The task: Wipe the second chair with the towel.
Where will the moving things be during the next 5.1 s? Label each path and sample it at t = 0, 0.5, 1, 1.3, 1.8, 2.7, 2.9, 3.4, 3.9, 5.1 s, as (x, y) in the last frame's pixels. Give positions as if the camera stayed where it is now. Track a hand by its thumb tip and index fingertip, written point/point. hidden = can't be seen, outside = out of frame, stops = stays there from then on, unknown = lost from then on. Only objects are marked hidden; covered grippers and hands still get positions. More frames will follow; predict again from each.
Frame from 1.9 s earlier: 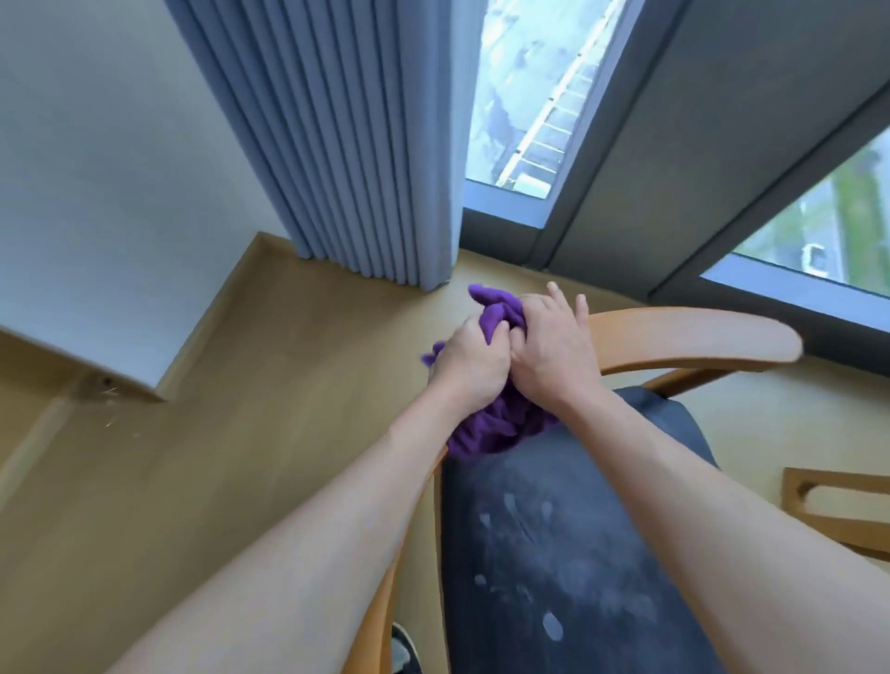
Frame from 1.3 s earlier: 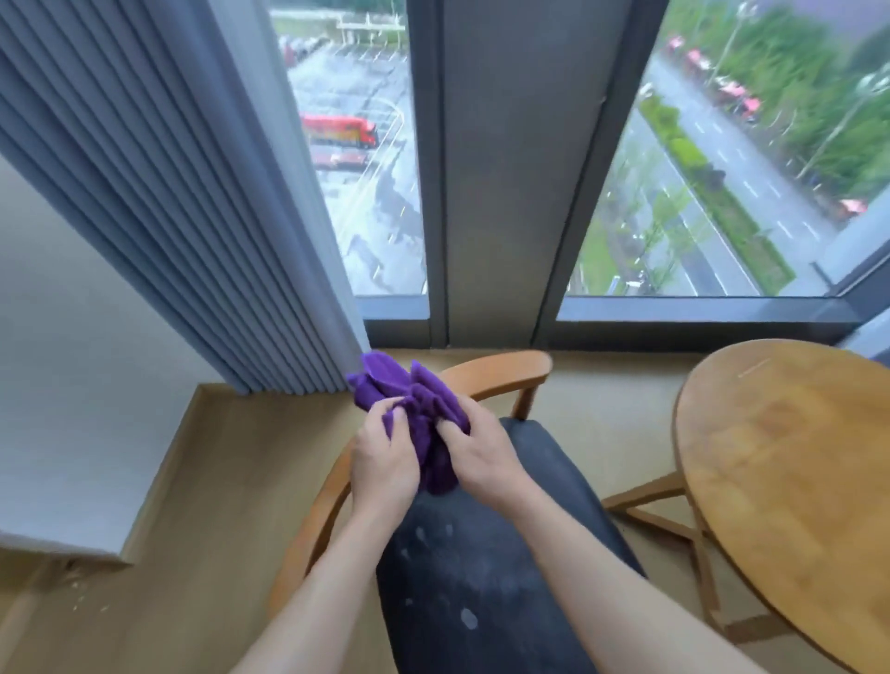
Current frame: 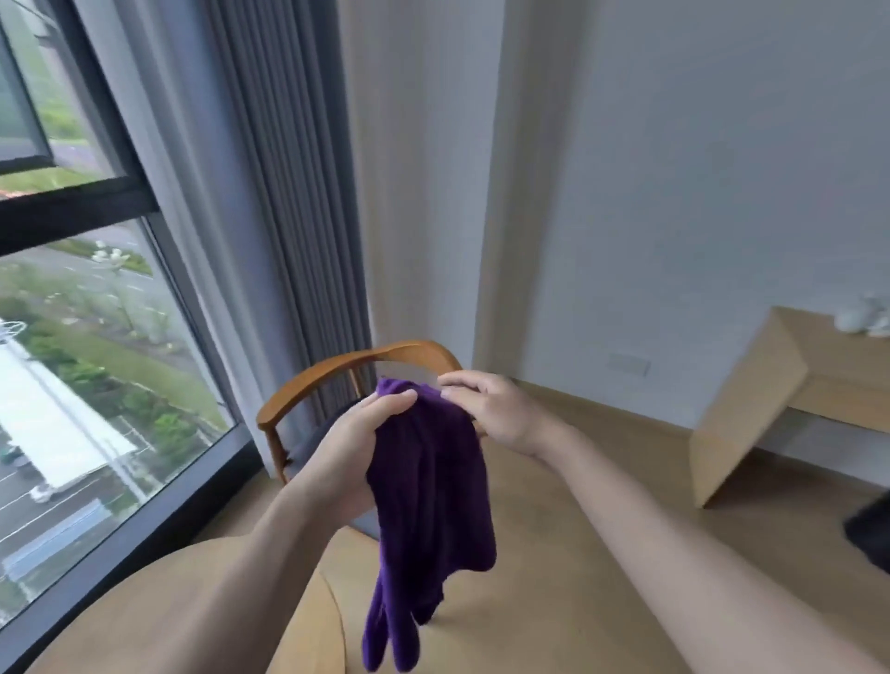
purple towel: (428, 500) (465, 364) (377, 323) (336, 331) (365, 420) (366, 453) (385, 428) (362, 437) (345, 455) (367, 454)
left hand: (418, 398)/(429, 396) (460, 324)/(456, 323) (378, 290)/(374, 300) (326, 305)/(331, 301) (363, 445)/(356, 450) (369, 458)/(345, 456) (386, 430)/(368, 425) (356, 473)/(332, 468) (354, 474)/(331, 468) (404, 487)/(356, 493)
right hand: (442, 386)/(438, 395) (481, 382)/(480, 379) (381, 321)/(377, 335) (345, 332)/(347, 333) (403, 417)/(411, 413) (376, 451)/(357, 446) (390, 429)/(375, 419) (332, 444)/(319, 434) (327, 454)/(308, 454) (340, 464)/(325, 453)

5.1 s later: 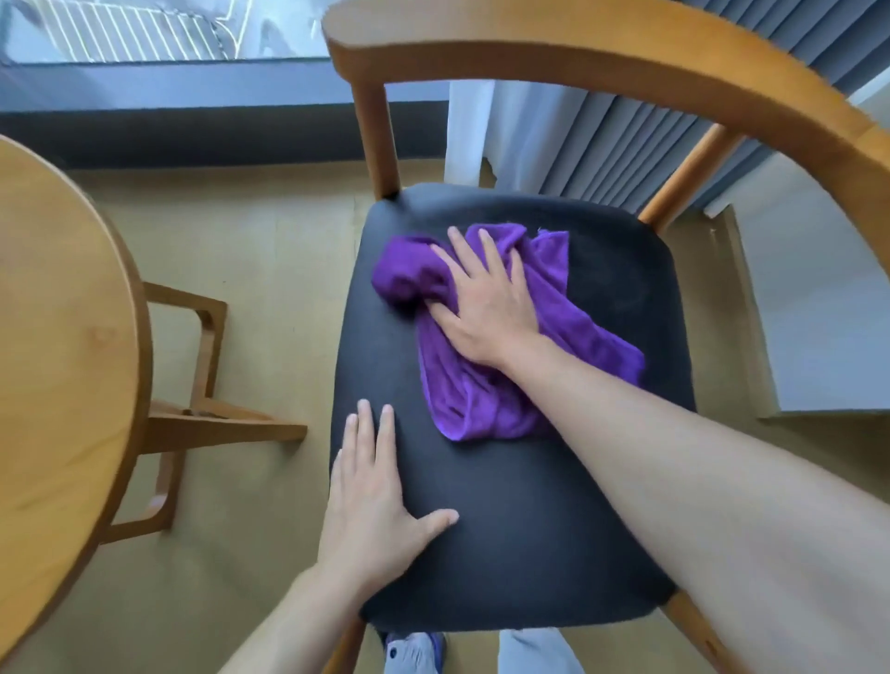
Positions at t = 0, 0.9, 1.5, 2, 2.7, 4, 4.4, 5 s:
purple towel: (498, 341) (468, 324) (523, 513) (436, 508) (415, 447) (621, 495) (503, 525) (585, 490)
left hand: (454, 502)/(378, 401) (438, 583)/(416, 522) outside outside outside outside outside outside
right hand: (433, 305)/(442, 250) (378, 321)/(384, 291) (438, 608)/(426, 591) (389, 643)/(364, 596) (335, 432)/(334, 397) (682, 621)/(648, 610) (467, 568)/(443, 539) (603, 504)/(584, 476)

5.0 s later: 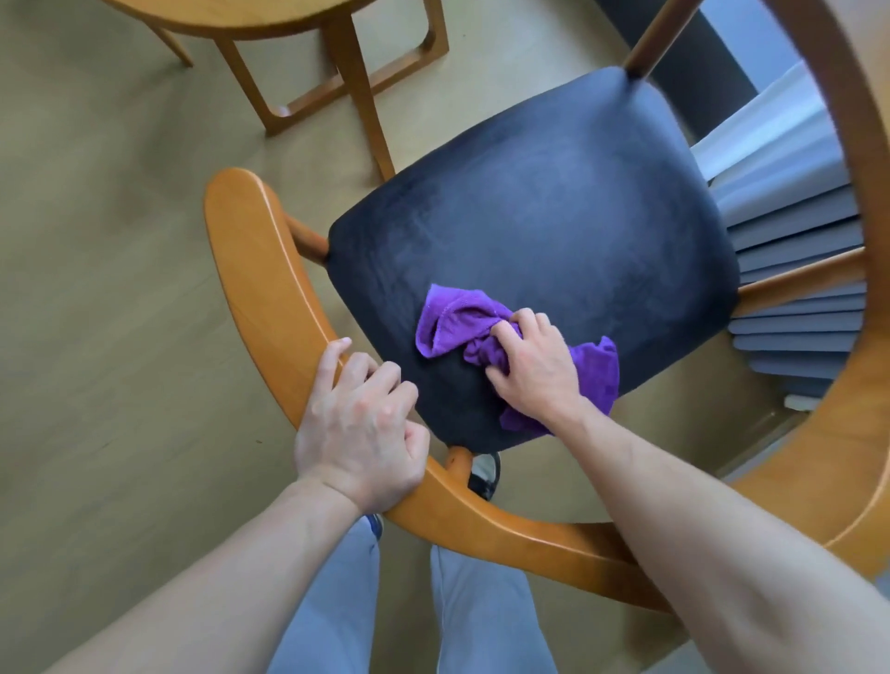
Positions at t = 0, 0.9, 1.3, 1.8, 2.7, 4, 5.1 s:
purple towel: (498, 347) (436, 369) (521, 313) (548, 340) (672, 285) (645, 162) (630, 164)
left hand: (406, 419)/(396, 425) (407, 416)/(395, 424) (406, 416)/(393, 427) (471, 379)/(476, 328) (526, 358)/(570, 241) (515, 334)/(566, 240) (512, 335)/(567, 240)
right hand: (497, 363)/(507, 342) (460, 430)/(444, 396) (472, 361)/(493, 318) (556, 359)/(564, 321) (692, 249)/(732, 255) (672, 123)/(701, 123) (652, 157)/(688, 142)

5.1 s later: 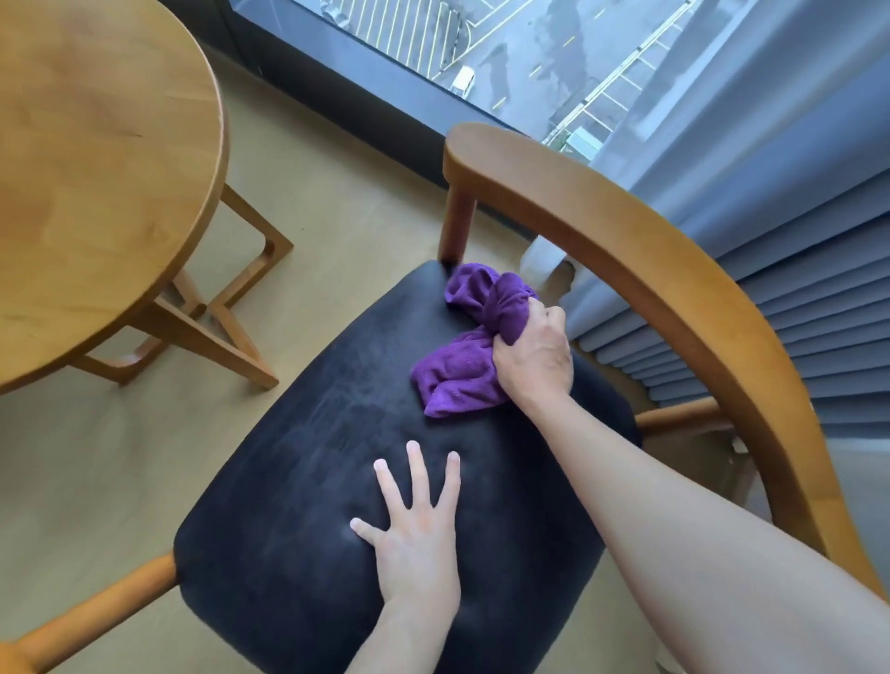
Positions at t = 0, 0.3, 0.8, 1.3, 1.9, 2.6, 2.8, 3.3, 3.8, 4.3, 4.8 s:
purple towel: (480, 345) (538, 420) (572, 496) (583, 588) outside outside outside outside outside outside outside
left hand: (434, 573)/(447, 452) (446, 586)/(446, 451) (513, 570)/(517, 451) (517, 552)/(542, 507) outside outside outside outside outside outside outside
right hand: (496, 335)/(522, 309) (568, 424)/(594, 404) (594, 484)/(625, 477) (622, 635)/(606, 575) unknown

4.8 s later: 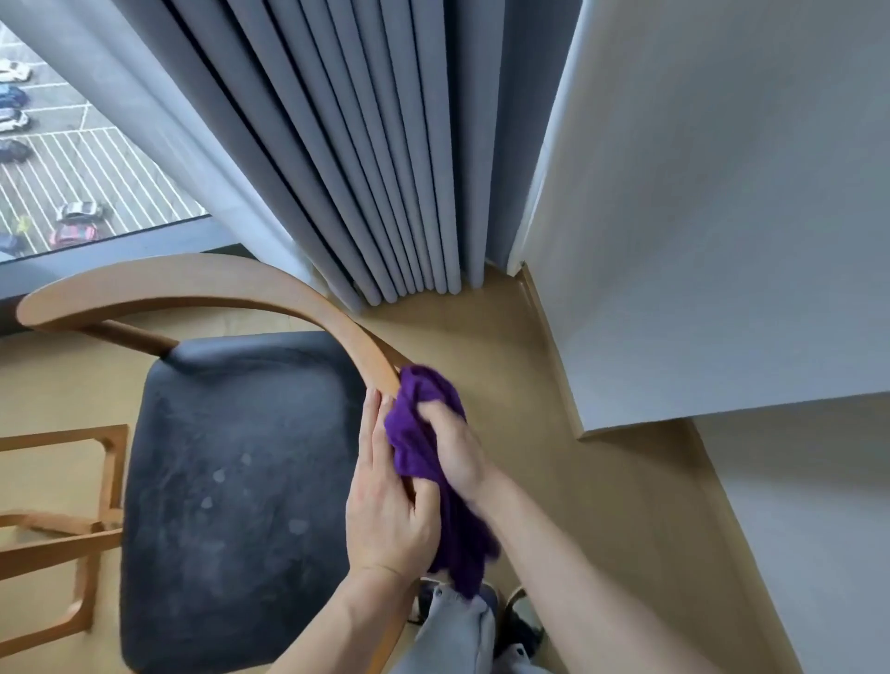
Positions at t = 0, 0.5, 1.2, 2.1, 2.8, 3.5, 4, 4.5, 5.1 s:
purple towel: (434, 466) (393, 387) (345, 325) (98, 295) (102, 290) (114, 277) (311, 319) (397, 460) (405, 562)
left hand: (422, 462)/(399, 386) (419, 469)/(382, 387) (250, 275)/(216, 279) (219, 275)/(170, 272) (113, 293)/(95, 293) (167, 286)/(154, 288) (342, 393)/(349, 371) (378, 543)/(387, 468) outside
right hand: (409, 409)/(386, 426) (360, 352)/(345, 339) (306, 302)/(284, 278) (26, 314)/(11, 324) (85, 289)/(70, 300) (122, 277)/(78, 277) (319, 347)/(282, 287) (384, 500)/(383, 413) (379, 550)/(444, 496)

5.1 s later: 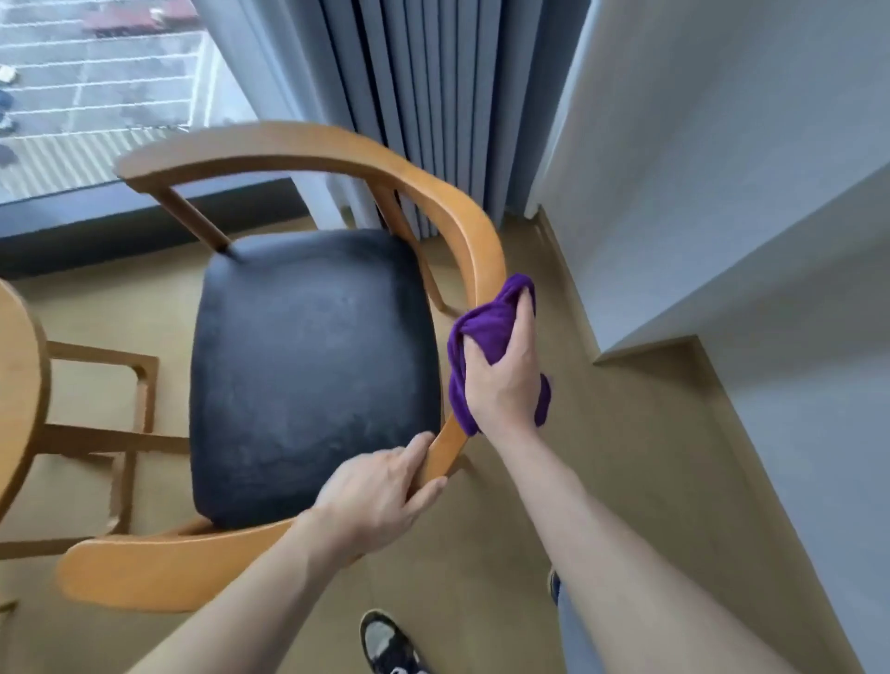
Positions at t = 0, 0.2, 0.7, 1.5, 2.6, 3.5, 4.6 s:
purple towel: (489, 345) (467, 406) (384, 505) (383, 498) (158, 594) (67, 569) (161, 543)
left hand: (447, 475)/(430, 457) (351, 505)/(318, 519) (306, 498)/(292, 526) (180, 537)/(151, 558) (123, 574)/(185, 541) (76, 525)/(117, 557) (176, 538)/(161, 532)
right hand: (467, 333)/(525, 285) (449, 409)/(512, 377) (366, 487)/(445, 484) (370, 480)/(446, 488) (184, 573)/(214, 561) (53, 591)/(49, 591) (225, 522)/(259, 490)

